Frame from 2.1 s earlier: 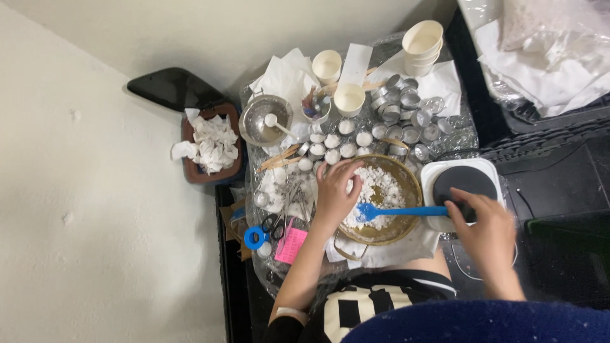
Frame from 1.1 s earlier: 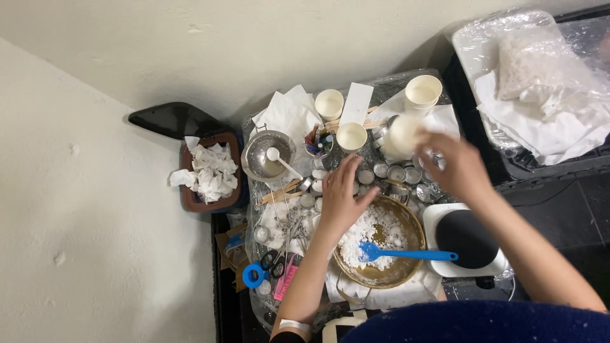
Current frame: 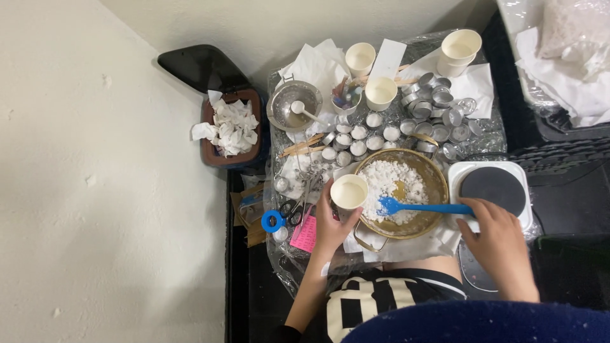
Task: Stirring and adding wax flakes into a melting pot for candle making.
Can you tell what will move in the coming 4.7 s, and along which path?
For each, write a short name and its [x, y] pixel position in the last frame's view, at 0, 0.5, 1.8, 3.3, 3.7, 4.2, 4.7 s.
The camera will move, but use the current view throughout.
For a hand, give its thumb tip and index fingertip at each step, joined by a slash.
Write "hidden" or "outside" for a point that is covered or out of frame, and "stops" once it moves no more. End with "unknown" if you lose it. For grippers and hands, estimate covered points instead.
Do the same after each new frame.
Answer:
white paper cup: [349, 193] [344, 189] [346, 189] [359, 181] [357, 186] [383, 191] [359, 183]
blue silicone spatula: [426, 208] [415, 213] [432, 207] [415, 212] [447, 211] [442, 219] [435, 211]
left hand: [360, 209]/[330, 180] [356, 206]/[326, 178] [352, 206]/[331, 179] [368, 199]/[343, 172] [364, 206]/[341, 176] [390, 212]/[369, 178] [366, 202]/[345, 174]
right hand: [457, 221]/[461, 201] [431, 219]/[426, 213] [461, 224]/[453, 220] [440, 226]/[438, 223] [484, 231]/[481, 227] [475, 250]/[479, 246] [463, 221]/[461, 217]

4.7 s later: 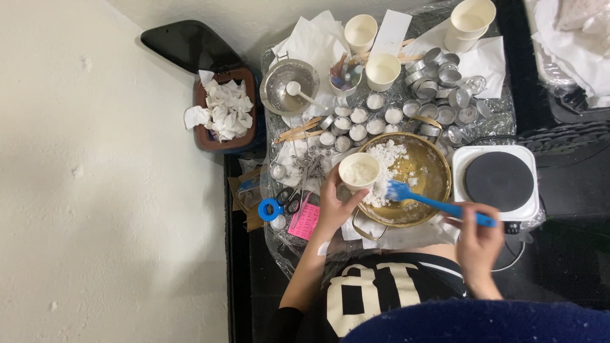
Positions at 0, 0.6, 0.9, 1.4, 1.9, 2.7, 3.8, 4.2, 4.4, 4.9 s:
white paper cup: [359, 171] [348, 169] [372, 173] [389, 174] [370, 176] [363, 174] [370, 161] [369, 163] [366, 162] [376, 163]
blue silicone spatula: [439, 205] [435, 200] [472, 202] [473, 200] [426, 134] [452, 137] [465, 198] [419, 207] [422, 206] [472, 198]
left hand: [367, 191]/[345, 161] [357, 189]/[331, 160] [379, 196]/[359, 159] [394, 196]/[374, 159] [377, 194]/[349, 158] [369, 194]/[345, 163] [377, 179]/[351, 149] [379, 180]/[358, 151] [374, 181]/[344, 154] [383, 181]/[358, 151]
right hand: [467, 211]/[466, 206] [467, 211]/[464, 210] [512, 218]/[510, 220] [515, 226]/[520, 225] [450, 117]/[450, 114] [481, 109]/[484, 106] [500, 188]/[512, 188] [445, 211]/[452, 213] [452, 216]/[458, 216] [514, 211]/[518, 219]

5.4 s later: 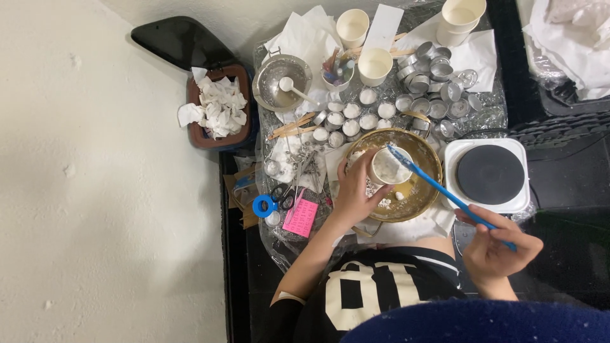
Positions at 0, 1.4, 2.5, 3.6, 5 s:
white paper cup: [391, 166] [383, 154] [398, 172] [405, 174] [368, 183]
blue silicone spatula: [448, 194] [425, 173] stops
left hand: [394, 188]/[372, 151] [383, 179]/[363, 137] [345, 202]/[341, 199] [333, 191]/[330, 185] [380, 205]/[352, 160]
right hand: [477, 220]/[501, 228] [397, 194]/[433, 151] [388, 190]/[417, 150] [394, 191]/[427, 153] [441, 195]/[456, 187]

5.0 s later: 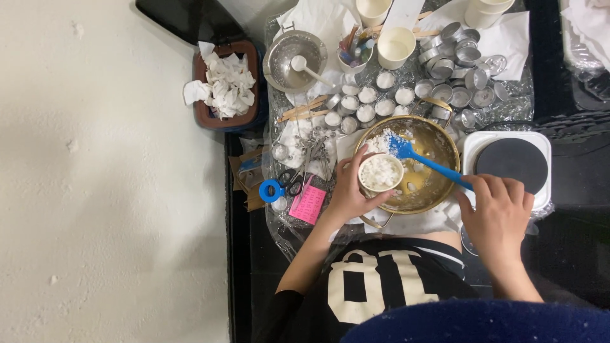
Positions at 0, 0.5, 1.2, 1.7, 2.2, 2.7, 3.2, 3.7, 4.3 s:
white paper cup: [380, 173] [375, 171] [347, 172] [369, 172] [378, 171] [354, 164] [355, 161] [360, 162] [363, 163]
blue silicone spatula: [439, 169] [483, 171] [408, 188] [463, 184] [458, 192] [442, 139] [403, 162] [416, 184] [475, 177]
brass two-handled melting pot: [408, 165] [408, 165] [385, 174] stops
left hand: [391, 197]/[365, 148] [386, 189]/[358, 143] [360, 190]/[332, 143] [375, 193]/[351, 142] [384, 193]/[360, 139] [362, 181]/[342, 146] [364, 178]/[345, 143] [369, 179]/[345, 146] [370, 180]/[349, 145]
right hand: [456, 190]/[473, 182] [516, 172]/[515, 170] [434, 198]/[438, 193] [515, 203]/[517, 202] [502, 216]/[513, 213] [474, 135]/[477, 129] [425, 141]/[422, 141] [447, 181]/[446, 178] [523, 187]/[525, 183]

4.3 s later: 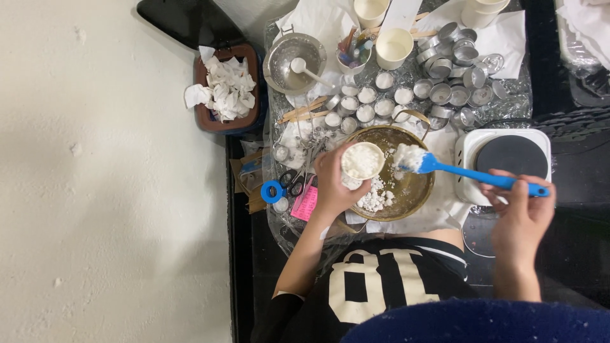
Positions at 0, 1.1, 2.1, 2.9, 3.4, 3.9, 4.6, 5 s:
white paper cup: [362, 162] [384, 163] [355, 153] [368, 157] [347, 158] [384, 163] stops
blue silicone spatula: [474, 174] [436, 180] [420, 166] [415, 198] [429, 187] [469, 181] [445, 193] [463, 196]
left hand: [370, 179]/[348, 144] [389, 184]/[375, 142] [367, 170]/[345, 137] [378, 174]/[350, 141] [364, 175]/[332, 144] [390, 184]/[373, 145] [394, 186]/[375, 143] [388, 184]/[371, 146]
right hand: [521, 184]/[523, 180] [467, 195]/[476, 190] [446, 167]/[448, 162] [439, 201]/[442, 199] [462, 194]/[463, 191] [512, 191]/[521, 191] [481, 220]/[493, 221] [497, 222]/[510, 225]

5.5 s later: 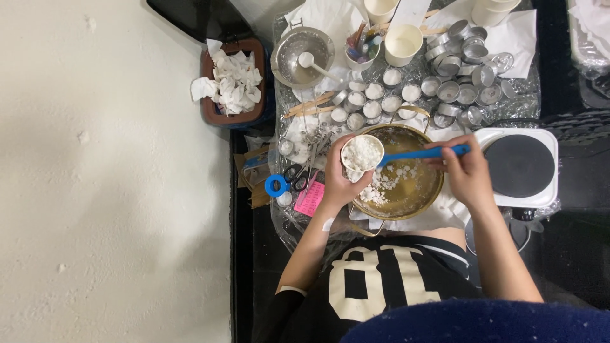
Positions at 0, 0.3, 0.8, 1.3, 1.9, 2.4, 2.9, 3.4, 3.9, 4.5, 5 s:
white paper cup: [362, 154] [362, 154] [351, 153] [384, 160] [391, 162] [388, 164] [384, 165] [393, 178] [426, 164] [535, 32] [521, 36]
blue silicone spatula: [420, 154] [420, 180] [438, 186] [474, 177] [457, 194] [477, 184] [423, 187] [416, 186] stops
left hand: [372, 170]/[351, 137] [372, 170]/[349, 137] [364, 171]/[341, 137] [390, 178]/[373, 140] [396, 182]/[382, 140] [392, 183]/[378, 142] [385, 185]/[368, 138] [387, 202]/[382, 148] [385, 185]/[370, 143] [381, 176]/[378, 155] [381, 175]/[379, 157]
right hand: [449, 147]/[451, 144] [449, 171]/[448, 170] [478, 189]/[475, 187] [526, 191]/[533, 192] [498, 217]/[520, 220] [519, 206]/[533, 207] [439, 196]/[447, 189] [399, 199]/[401, 157] [422, 190]/[436, 143] [510, 56]/[562, 17] [501, 59]/[547, 20]

